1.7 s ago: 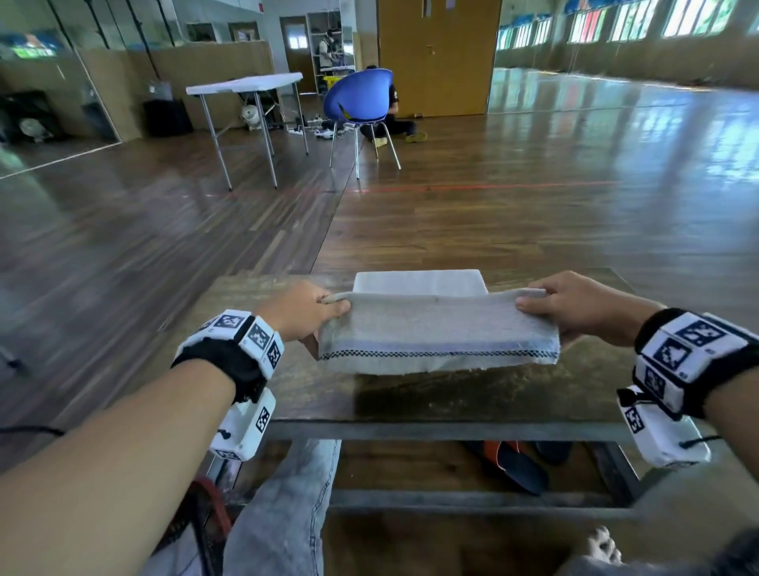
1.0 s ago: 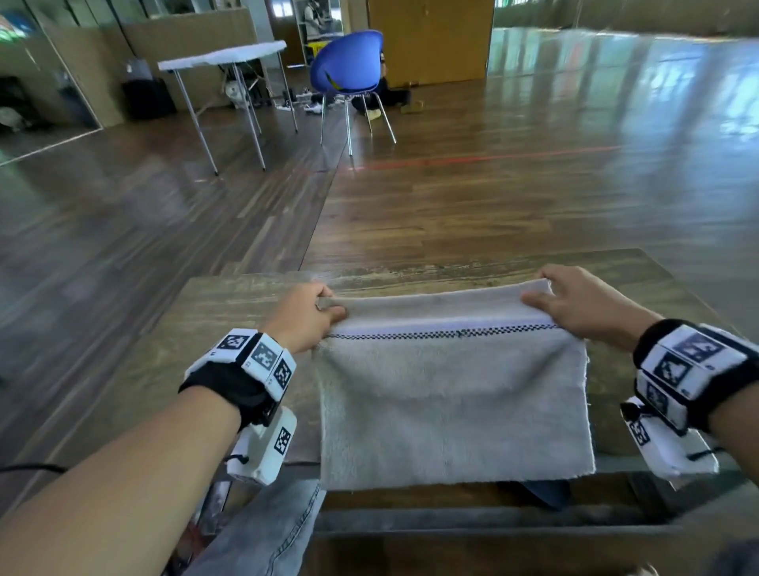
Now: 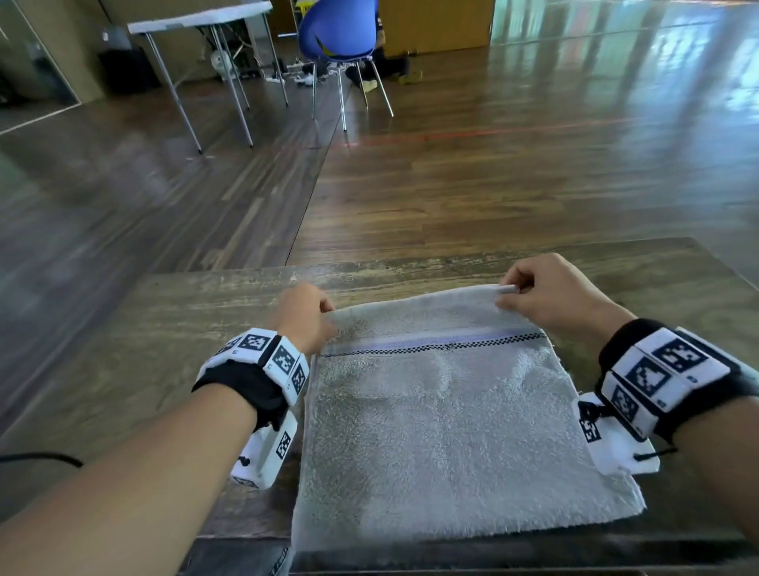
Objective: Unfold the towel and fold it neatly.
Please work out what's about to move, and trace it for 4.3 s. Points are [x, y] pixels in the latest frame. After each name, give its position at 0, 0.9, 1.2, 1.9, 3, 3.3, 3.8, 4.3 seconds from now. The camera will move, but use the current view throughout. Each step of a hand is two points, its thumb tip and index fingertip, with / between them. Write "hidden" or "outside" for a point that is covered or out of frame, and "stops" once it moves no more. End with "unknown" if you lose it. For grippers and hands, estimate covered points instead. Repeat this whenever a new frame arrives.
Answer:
light grey towel with checkered stripe: [453, 418] [496, 434] [497, 427] [496, 431] [466, 424] [463, 413] [460, 389] [470, 139]
left hand: [324, 323]/[332, 334] [527, 316]/[502, 318] [517, 308]/[500, 323] [515, 309]/[505, 302] [449, 325]/[443, 319] [383, 336]/[367, 328] [314, 267]/[325, 263] [241, 125]/[240, 92]
right hand: [494, 301]/[502, 302] [520, 322]/[508, 307] [546, 304]/[520, 304] [526, 315]/[522, 303] [527, 295]/[527, 293] [574, 282]/[576, 281] [597, 246]/[598, 237] [716, 73]/[731, 57]

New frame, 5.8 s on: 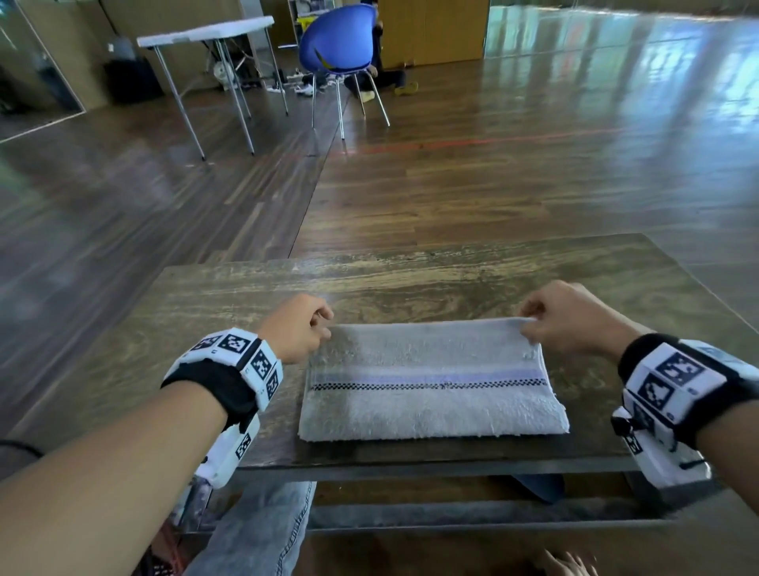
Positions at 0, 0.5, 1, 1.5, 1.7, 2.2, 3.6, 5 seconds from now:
light grey towel with checkered stripe: [432, 379] [435, 322] [431, 353] [429, 354] [429, 377] [432, 383] [432, 385] [446, 361]
left hand: [329, 330]/[333, 328] [322, 346]/[326, 329] [324, 369]/[307, 385] [385, 389]/[385, 371] [396, 394]/[374, 404] [417, 364]/[411, 332] [390, 368]/[369, 329] [415, 352]/[409, 373]
right hand: [528, 328]/[524, 332] [552, 352]/[545, 333] [548, 359]/[563, 380] [483, 394]/[473, 379] [474, 386]/[491, 408] [424, 365]/[419, 326] [460, 380]/[466, 359] [486, 331]/[514, 366]

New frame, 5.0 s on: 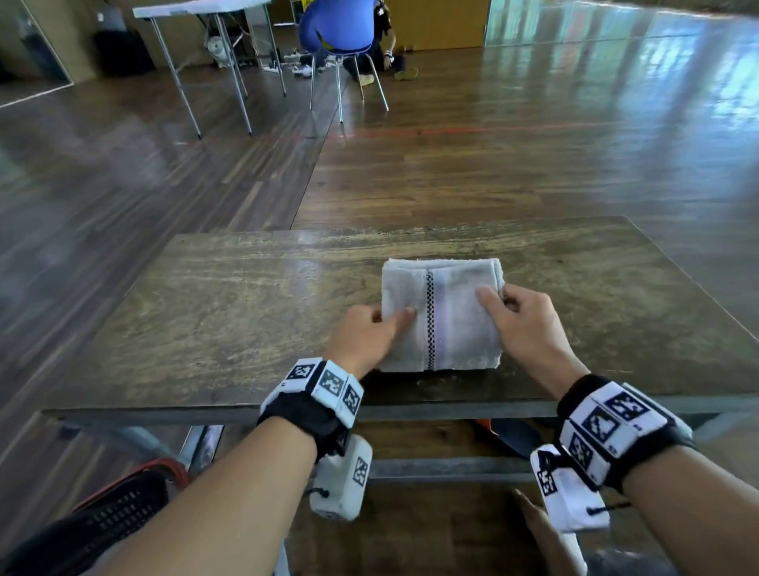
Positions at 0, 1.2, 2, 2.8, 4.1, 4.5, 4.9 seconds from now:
light grey towel with checkered stripe: [441, 315] [435, 321] [402, 316] [401, 316] [406, 332] [408, 334] [305, 318]
left hand: [415, 305]/[409, 325] [392, 297]/[382, 313] [467, 354]/[444, 334] [430, 325]/[439, 327] [383, 314]/[370, 284] [387, 313]/[369, 318] [271, 286]/[269, 293]
right hand: [478, 289]/[500, 319] [459, 292]/[465, 281] [469, 342]/[470, 341] [447, 323]/[424, 316] [413, 322]/[446, 286] [414, 324]/[447, 289] [332, 279]/[361, 274]

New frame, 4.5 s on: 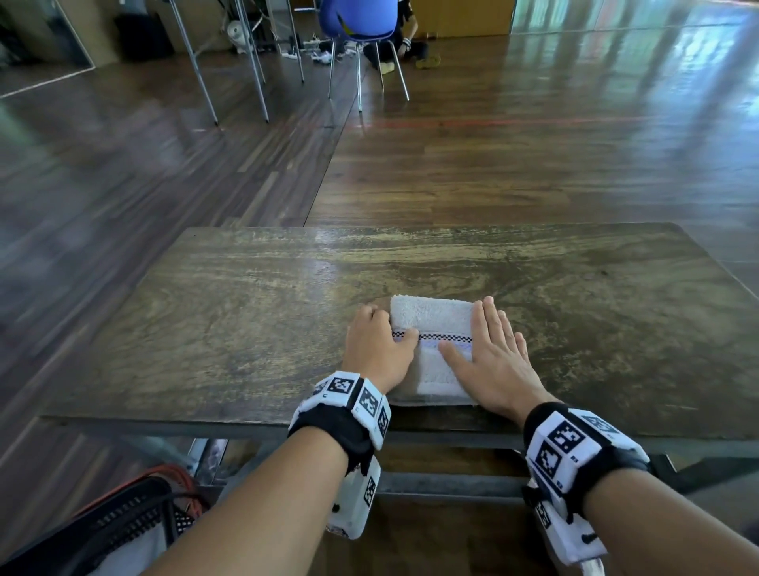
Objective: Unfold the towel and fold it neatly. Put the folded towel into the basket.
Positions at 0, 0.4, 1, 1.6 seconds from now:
light grey towel with checkered stripe: [434, 349] [325, 335] outside outside
left hand: [413, 325]/[392, 328] [290, 301]/[287, 308] outside outside
right hand: [442, 340]/[479, 301] [358, 291]/[387, 284] outside outside

